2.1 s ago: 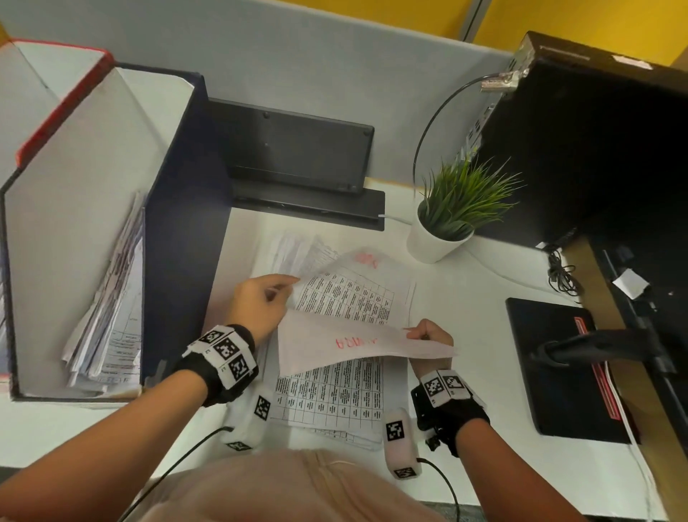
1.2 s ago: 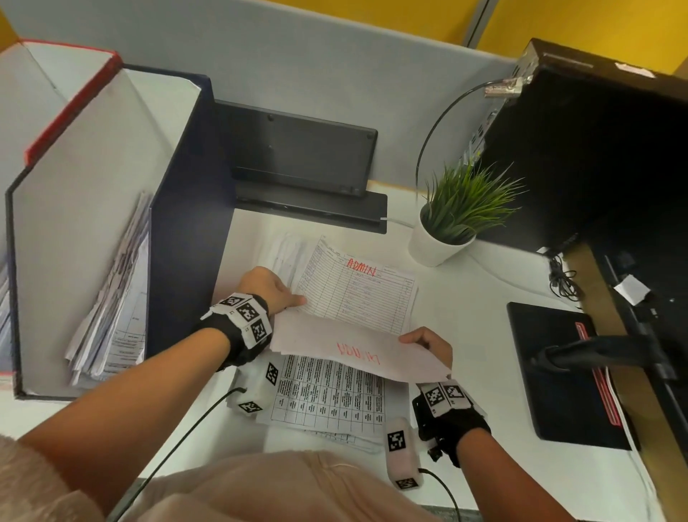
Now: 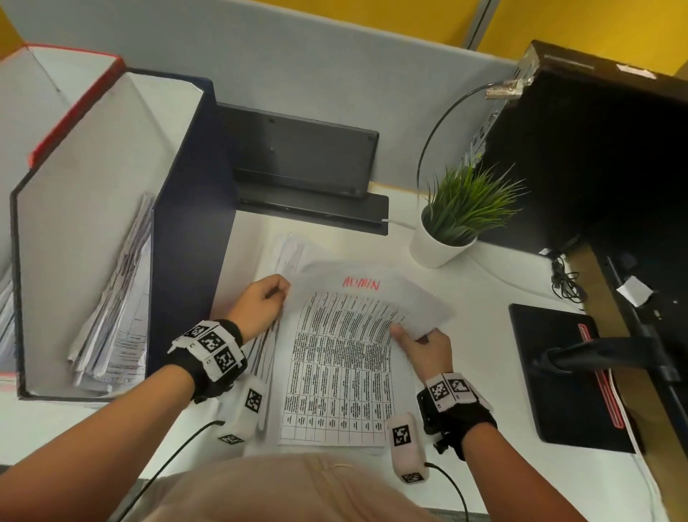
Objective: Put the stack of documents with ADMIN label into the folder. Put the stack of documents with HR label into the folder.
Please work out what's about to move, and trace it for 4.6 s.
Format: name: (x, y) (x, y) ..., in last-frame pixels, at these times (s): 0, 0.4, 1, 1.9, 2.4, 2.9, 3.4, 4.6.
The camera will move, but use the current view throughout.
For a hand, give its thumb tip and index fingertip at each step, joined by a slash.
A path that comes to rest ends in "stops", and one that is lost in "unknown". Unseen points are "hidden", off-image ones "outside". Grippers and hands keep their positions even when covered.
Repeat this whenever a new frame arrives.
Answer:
stack of ADMIN documents: (344, 350) (358, 309) (361, 270) (193, 143) (128, 248) (147, 284) (126, 309) (126, 309)
left hand: (284, 295)/(292, 302) (315, 291)/(316, 273) (310, 255)/(313, 235) (151, 158)/(123, 166) (96, 235)/(77, 230) (115, 276)/(121, 256) (231, 171)/(245, 158) (294, 293)/(300, 295)
right hand: (391, 326)/(402, 328) (411, 288)/(415, 280) (404, 263)/(418, 249) (388, 288)/(403, 267) (378, 357)/(410, 318) (378, 361)/(411, 323) (374, 357)/(407, 319) (378, 340)/(418, 306)

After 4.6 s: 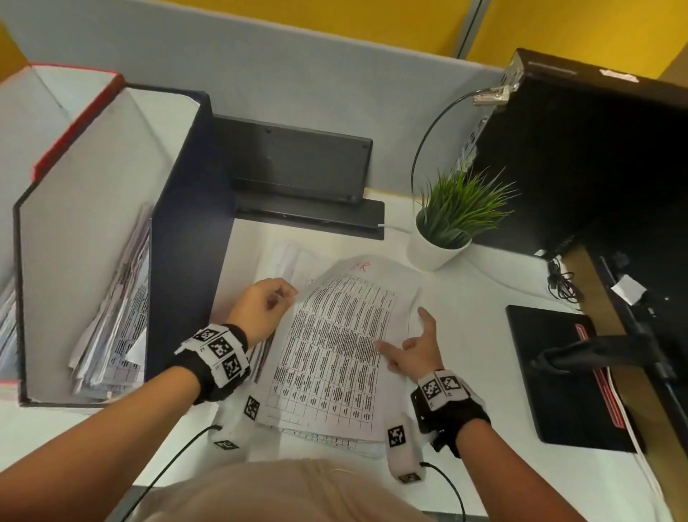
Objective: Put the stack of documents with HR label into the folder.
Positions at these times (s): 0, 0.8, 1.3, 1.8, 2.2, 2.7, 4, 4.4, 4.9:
left hand: (291, 298)/(297, 300) (284, 304)/(290, 303) (279, 287)/(294, 276) (281, 268)/(294, 289) (301, 307)/(288, 316) (292, 291)/(301, 289) (293, 291)/(303, 284) (288, 292)/(303, 299) (298, 307)/(293, 300)
right hand: (375, 343)/(414, 309) (387, 354)/(396, 350) (379, 343)/(405, 347) (389, 349)/(399, 351) (401, 347)/(408, 352) (382, 340)/(402, 326) (386, 340)/(413, 347) (384, 338)/(396, 336) (394, 345)/(413, 351)

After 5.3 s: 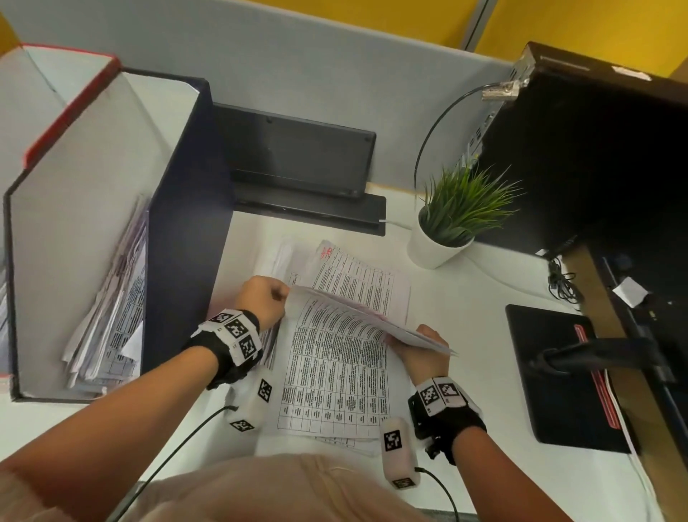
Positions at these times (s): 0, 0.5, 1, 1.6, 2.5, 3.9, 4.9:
stack of HR documents: (342, 349) (340, 351) (340, 353) (340, 351) (361, 306) (344, 283) outside
left hand: (283, 299)/(292, 303) (291, 290)/(302, 280) (291, 293)/(299, 299) (292, 305)/(295, 290) (323, 286)/(325, 265) (309, 287)/(301, 268) outside
right hand: (383, 332)/(402, 344) (384, 339)/(402, 327) (382, 344)/(412, 308) (405, 351)/(402, 348) (416, 273)/(421, 267) (371, 293)/(386, 290) (380, 354)/(386, 339)

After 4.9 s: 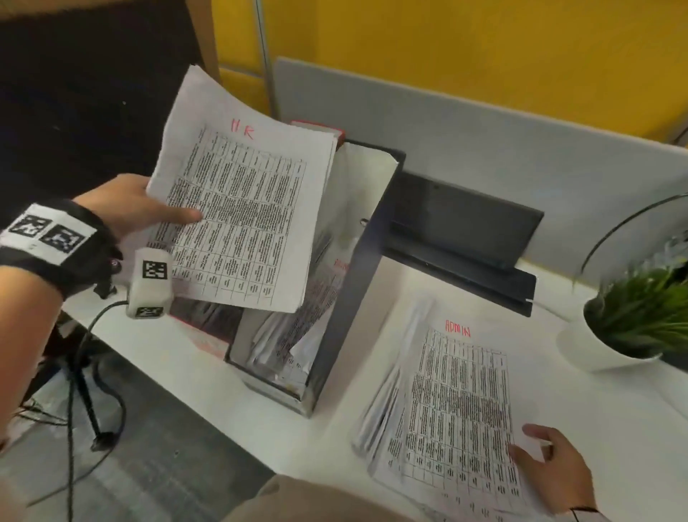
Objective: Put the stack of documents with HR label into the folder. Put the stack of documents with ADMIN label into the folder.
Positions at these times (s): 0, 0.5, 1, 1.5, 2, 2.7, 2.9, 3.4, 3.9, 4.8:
stack of HR documents: (239, 205) (251, 240) (251, 244) (225, 296) (225, 296) (225, 296) (225, 296) hidden hidden hidden
stack of ADMIN documents: (460, 414) (460, 414) (460, 414) (460, 414) (460, 414) (461, 425) (464, 429) (460, 426) (469, 417) (467, 421)
left hand: (203, 218)/(195, 206) (245, 259)/(234, 252) (249, 234)/(253, 216) (402, 221)/(416, 216) (416, 354)/(399, 347) (419, 355)/(432, 356) (402, 339)/(412, 341) (412, 343)/(409, 351) (424, 324)/(446, 327) (422, 345)/(424, 344)
right hand: (507, 446)/(517, 432) (500, 460)/(512, 445) (496, 460)/(513, 447) (491, 449)/(506, 446) (490, 462)/(504, 449) (512, 421)/(539, 409) (534, 449)/(535, 441) (531, 449)/(537, 447) (518, 425)/(549, 404) (539, 454)/(547, 455)

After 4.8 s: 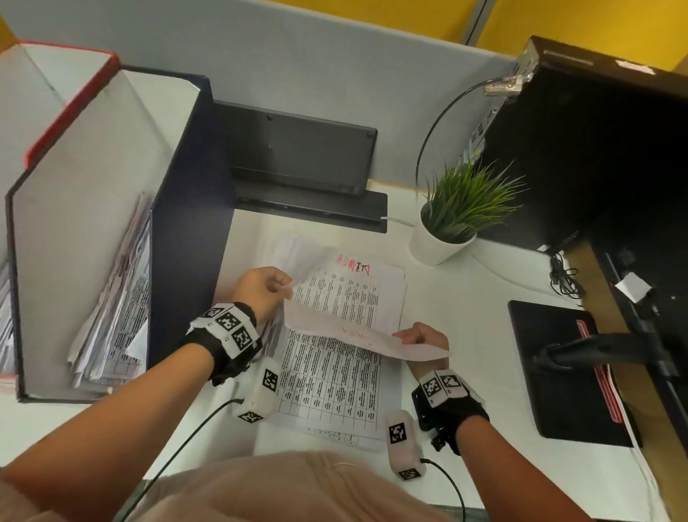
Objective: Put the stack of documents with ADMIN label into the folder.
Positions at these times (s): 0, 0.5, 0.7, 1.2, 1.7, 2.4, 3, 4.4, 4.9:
stack of ADMIN documents: (339, 347) (337, 346) (341, 351) (340, 350) (345, 346) (341, 353) (343, 348) (358, 290) (311, 229)
left hand: (290, 291)/(291, 290) (282, 290)/(297, 294) (281, 279)/(280, 289) (278, 296)/(279, 298) (281, 286)/(297, 288) (296, 298)/(283, 304) (278, 294)/(288, 296) (319, 265)/(317, 251) (266, 211)/(238, 239)
right hand: (406, 346)/(408, 346) (393, 332)/(397, 336) (406, 343)/(410, 343) (402, 340)/(408, 338) (386, 333)/(409, 317) (406, 343)/(417, 348) (406, 339)/(405, 344) (390, 279)/(409, 263) (385, 261)/(399, 244)

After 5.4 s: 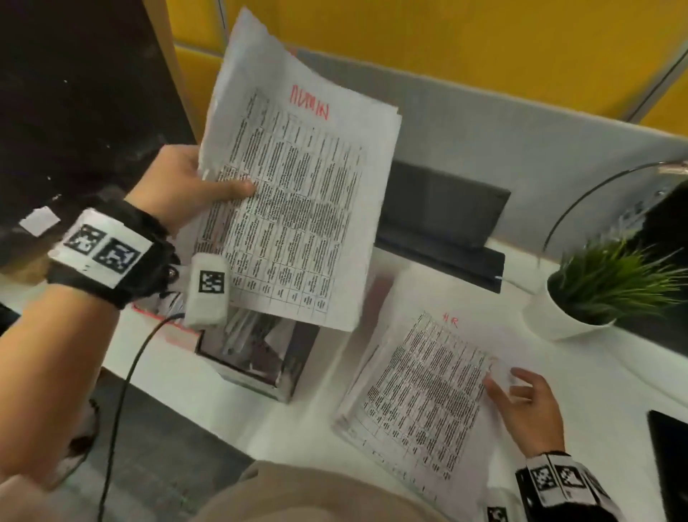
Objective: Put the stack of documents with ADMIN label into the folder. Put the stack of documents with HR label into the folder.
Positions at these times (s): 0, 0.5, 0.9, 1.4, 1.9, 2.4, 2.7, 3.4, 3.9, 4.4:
stack of ADMIN documents: (292, 194) (294, 272) (292, 277) (289, 287) stops
stack of HR documents: (425, 398) (425, 398) (425, 398) (425, 398) (425, 398) (425, 398) (473, 391) (474, 395) (489, 389) (482, 394)
left hand: (258, 185)/(250, 167) (285, 261)/(281, 249) (270, 275)/(276, 253) (304, 235)/(306, 186) (411, 297)/(405, 297) (398, 332)/(389, 337) (399, 320)/(408, 322) (396, 329)/(385, 334) (409, 317)/(414, 316) (389, 314)/(397, 323)
right hand: (482, 378)/(505, 370) (464, 409)/(504, 383) (463, 413)/(505, 382) (462, 412)/(503, 380) (460, 408)/(507, 379) (455, 413)/(490, 373) (464, 401)/(510, 371) (498, 416)/(497, 402) (484, 391)/(513, 410) (500, 406)/(502, 407)

